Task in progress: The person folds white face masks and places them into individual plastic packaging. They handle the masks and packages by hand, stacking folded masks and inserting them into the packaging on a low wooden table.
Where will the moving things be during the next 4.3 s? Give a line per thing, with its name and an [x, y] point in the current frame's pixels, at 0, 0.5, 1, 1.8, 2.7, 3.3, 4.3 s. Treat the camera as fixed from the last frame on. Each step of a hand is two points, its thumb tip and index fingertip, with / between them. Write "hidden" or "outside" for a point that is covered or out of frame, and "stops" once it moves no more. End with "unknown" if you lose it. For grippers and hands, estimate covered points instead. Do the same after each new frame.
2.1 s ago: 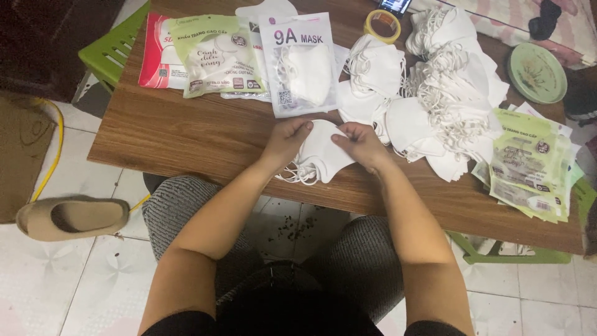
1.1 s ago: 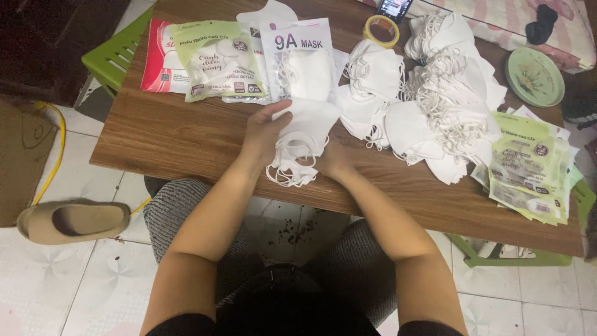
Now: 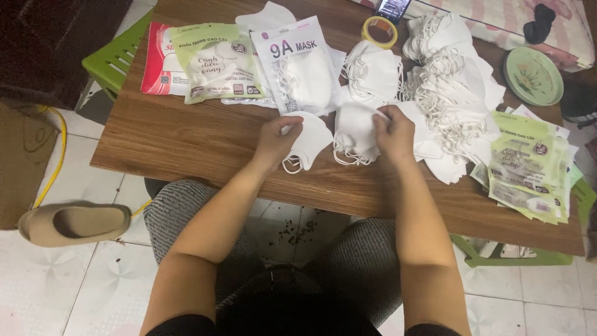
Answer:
stack of white face masks: [308, 139] [315, 151] [318, 148] [316, 147] [312, 146] [320, 149] [306, 142]
small stack of white face masks: [356, 133] [371, 124] stops
white face mask: hidden hidden [355, 126] [363, 127] [333, 145] [324, 147] hidden
left hand: [302, 126]/[302, 119] [311, 130]/[313, 132] [308, 126]/[310, 129] [305, 123]/[307, 127] [306, 121]/[310, 127] [304, 117]/[313, 124] [290, 113]/[293, 118]
right hand: [377, 116]/[378, 111] [325, 140]/[325, 134] [365, 134]/[377, 111] [380, 117]/[383, 113] [343, 128]/[345, 121] [333, 130]/[333, 128] [346, 134]/[347, 122]

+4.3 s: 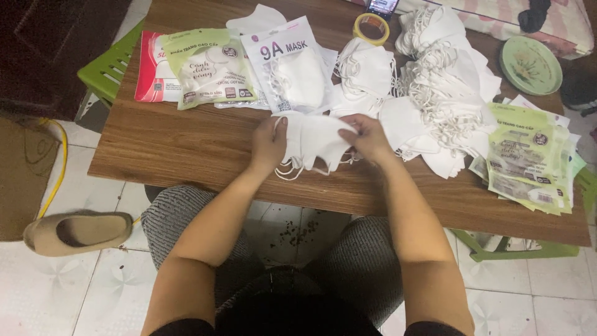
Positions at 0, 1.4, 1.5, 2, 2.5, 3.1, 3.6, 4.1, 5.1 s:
stack of white face masks: [300, 143] [309, 151] [309, 151] [308, 149] [305, 152] [315, 152] stops
left hand: [283, 115]/[287, 120] [296, 138]/[304, 131] [297, 138]/[305, 131] [296, 138]/[304, 134] [305, 122]/[302, 128] [308, 131]/[307, 134] stops
right hand: [340, 134]/[341, 121] [364, 136]/[370, 110] [364, 137]/[370, 111] [368, 133]/[369, 116] [358, 121]/[358, 116] [355, 127]/[361, 113] [360, 135]/[365, 112] [362, 137]/[367, 121] [375, 127]/[376, 122]

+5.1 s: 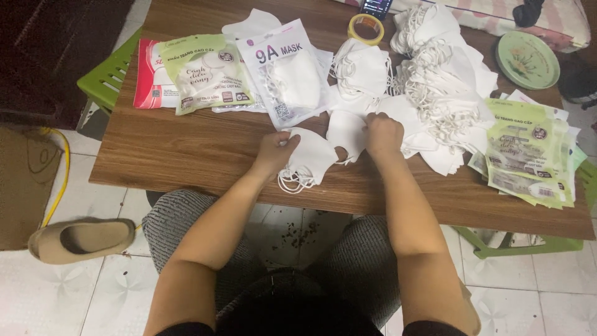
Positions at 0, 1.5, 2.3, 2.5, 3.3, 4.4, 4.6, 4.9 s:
white face mask: [347, 133] [317, 149] hidden hidden hidden hidden hidden hidden
white face mask: hidden hidden hidden hidden hidden [397, 110] [395, 111] [348, 121]
left hand: [301, 136]/[301, 139] [298, 125]/[307, 133] [291, 116]/[301, 129] [306, 135]/[306, 137] [303, 135]/[298, 137] [312, 140]/[307, 141] stops
right hand: [370, 128]/[372, 123] [332, 132]/[329, 128] [329, 133]/[324, 129] [333, 128]/[332, 126] [382, 105]/[382, 102] [384, 144]/[385, 120] [394, 135]/[393, 119] [378, 117]/[371, 105]

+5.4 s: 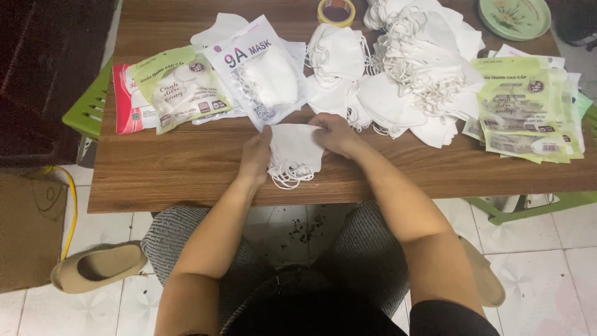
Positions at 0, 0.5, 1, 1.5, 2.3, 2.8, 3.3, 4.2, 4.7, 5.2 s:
stack of white face masks: [296, 152] [301, 154] [301, 155] [302, 155] [306, 157] [308, 159] [308, 160] [300, 150] [289, 142] [294, 142]
white face mask: hidden [376, 86] [376, 86] [376, 88] [376, 91] [379, 92] [389, 84] [302, 140] hidden hidden
left hand: [273, 126]/[282, 130] [286, 134]/[284, 135] [287, 135]/[286, 135] [290, 135]/[287, 135] [296, 137]/[291, 138] [301, 138]/[285, 139] [301, 139]/[286, 139] [288, 136]/[280, 129] [275, 124]/[275, 122] [270, 119]/[276, 123]
right hand: [312, 138]/[305, 130] [367, 111]/[369, 98] [377, 109]/[377, 98] [381, 110]/[379, 96] [391, 102]/[383, 92] [394, 103]/[389, 96] [393, 87]/[393, 75] [329, 135]/[312, 120] [305, 142]/[304, 120] [296, 150]/[299, 133]

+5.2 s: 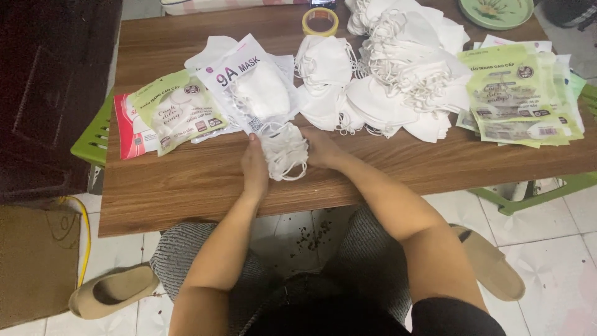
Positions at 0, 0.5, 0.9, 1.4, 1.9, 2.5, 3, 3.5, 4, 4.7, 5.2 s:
stack of white face masks: [284, 151] [286, 151] [292, 155] [295, 174] [288, 153] [280, 147] stops
left hand: [256, 132]/[264, 135] [254, 140]/[266, 138] [270, 138]/[276, 141] [298, 166]/[289, 138] [281, 140]/[275, 133] [267, 133]/[273, 127] stops
right hand: [288, 159]/[290, 142] [288, 157]/[289, 142] [290, 164]/[290, 143] [301, 186]/[303, 168] [300, 136]/[299, 115] [302, 130]/[296, 106] [299, 134]/[296, 126] [304, 133]/[297, 116] [298, 131]/[292, 118] [295, 134]/[291, 119] [298, 129]/[293, 116]

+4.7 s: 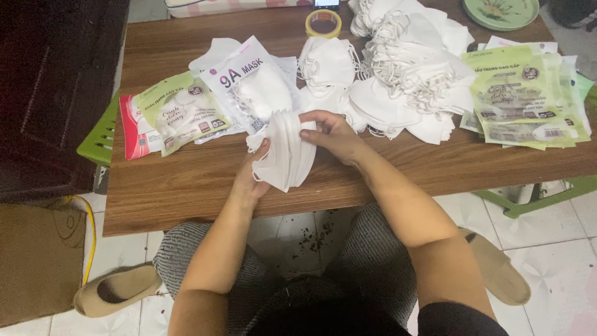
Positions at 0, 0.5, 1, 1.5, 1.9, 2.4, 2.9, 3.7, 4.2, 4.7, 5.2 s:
stack of white face masks: [285, 150] [286, 150] [286, 150] [287, 149] [286, 150] [288, 150] [287, 150] [288, 149] [289, 152] [342, 83] [292, 123]
left hand: [272, 135]/[280, 129] [271, 136]/[277, 130] [271, 138]/[276, 130] [271, 138]/[276, 130] [272, 138]/[278, 130] [271, 138]/[277, 130] [271, 137]/[278, 129] [270, 136]/[277, 129] [273, 138]/[279, 132] [277, 146]/[262, 137] [278, 140]/[288, 133]
right hand: [299, 135]/[295, 120] [302, 130]/[297, 117] [300, 129]/[295, 119] [304, 131]/[298, 106] [302, 129]/[298, 119] [301, 132]/[298, 105] [298, 133]/[295, 124] [299, 136]/[295, 107] [293, 152]/[293, 131] [348, 105]/[338, 85] [303, 131]/[307, 105]

